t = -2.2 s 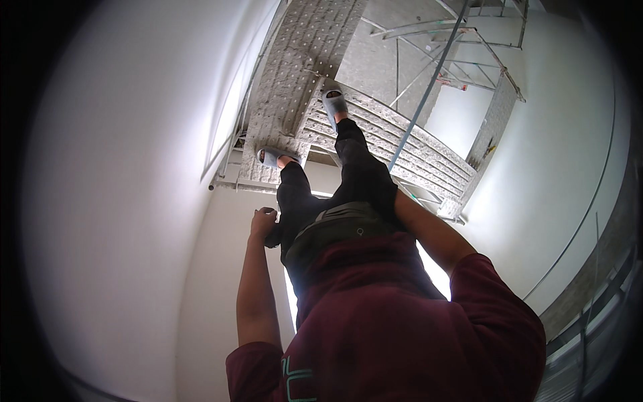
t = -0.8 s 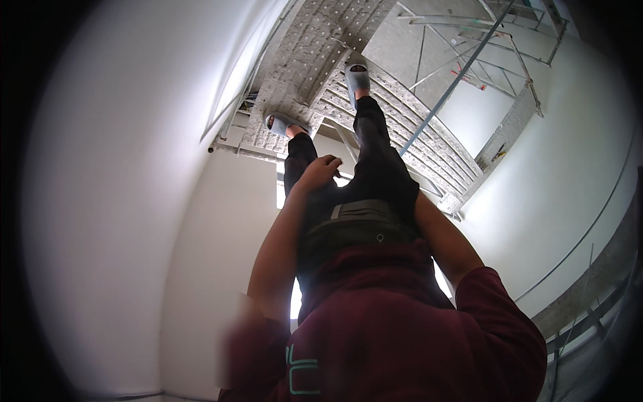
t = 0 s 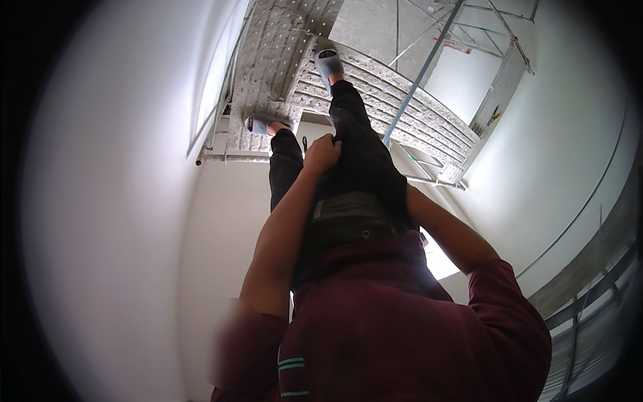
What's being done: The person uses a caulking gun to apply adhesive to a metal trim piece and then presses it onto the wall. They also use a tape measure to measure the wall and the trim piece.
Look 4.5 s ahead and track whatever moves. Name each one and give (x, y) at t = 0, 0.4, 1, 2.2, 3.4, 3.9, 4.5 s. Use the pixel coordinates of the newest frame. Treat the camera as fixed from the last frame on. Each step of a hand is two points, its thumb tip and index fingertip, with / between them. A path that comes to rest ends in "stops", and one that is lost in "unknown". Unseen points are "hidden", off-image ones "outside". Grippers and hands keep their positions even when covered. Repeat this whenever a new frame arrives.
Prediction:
black cordless drill: (323, 177) (329, 183) (316, 180) (300, 173) hidden hidden (224, 203)
left hand: (341, 142)/(330, 142) (356, 153)/(349, 156) (340, 143)/(330, 144) (344, 167)/(323, 156) (362, 175)/(353, 164) (373, 178)/(364, 165) (240, 172)/(233, 181)
right hand: (354, 188)/(349, 168) (351, 190)/(346, 170) (373, 207)/(365, 185) (361, 178)/(335, 157) (320, 166)/(321, 163) (291, 152)/(296, 148) (317, 147)/(322, 143)

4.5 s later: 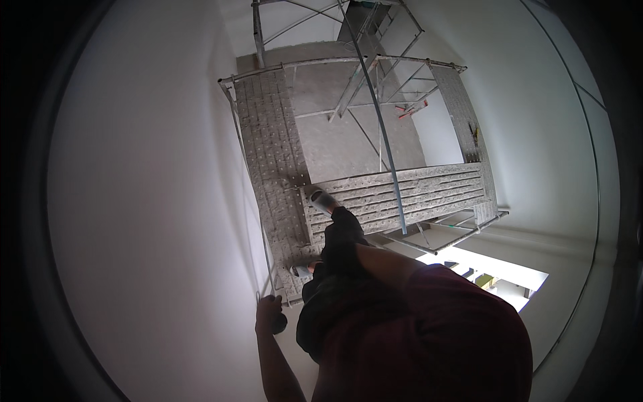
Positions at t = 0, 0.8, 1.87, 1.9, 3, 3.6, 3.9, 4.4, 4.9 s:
black cordless drill: (277, 322) (303, 345) (303, 350) (301, 349) (227, 306) (176, 201) (175, 159) (158, 154) (184, 144)
left hand: (280, 298)/(280, 306) (297, 328)/(301, 334) (295, 338)/(298, 338) (294, 338)/(296, 337) (221, 283)/(227, 289) (180, 176)/(182, 184) (184, 134)/(183, 144) (165, 131)/(167, 140) (185, 119)/(189, 128)
right hand: (323, 261)/(328, 257) (325, 261)/(329, 254) (305, 264)/(306, 260) (301, 264)/(303, 259) (290, 186)/(294, 187) unknown

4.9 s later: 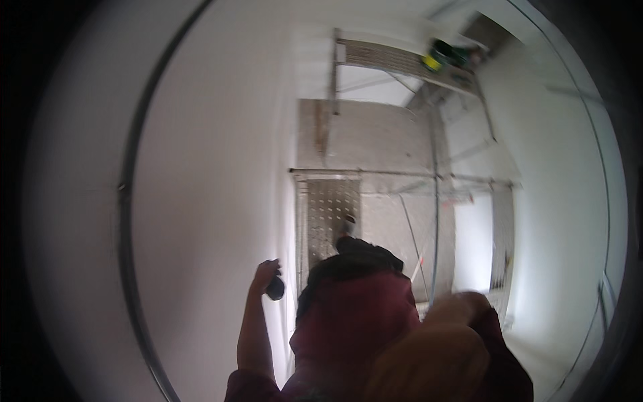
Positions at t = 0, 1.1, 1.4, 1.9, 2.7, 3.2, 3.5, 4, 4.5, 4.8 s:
black cordless drill: (274, 286) (373, 156) (387, 106) (423, 146) (383, 123) (373, 97) (367, 85) (394, 95) (393, 88) (407, 68)
left hand: (276, 259)/(278, 265) (359, 123)/(366, 128) (377, 91)/(371, 91) (257, 25)/(254, 19) (249, 40)/(246, 35) (247, 38)/(241, 39) (245, 23)/(242, 19) outside outside (312, 8)/(308, 9)
right hand: outside (367, 170)/(370, 138) (383, 108)/(378, 99) (411, 138)/(425, 142) (374, 113)/(390, 120) (363, 88)/(376, 92) (360, 80)/(370, 84) (383, 87)/(393, 95) (385, 77)/(395, 89) (400, 59)/(408, 71)

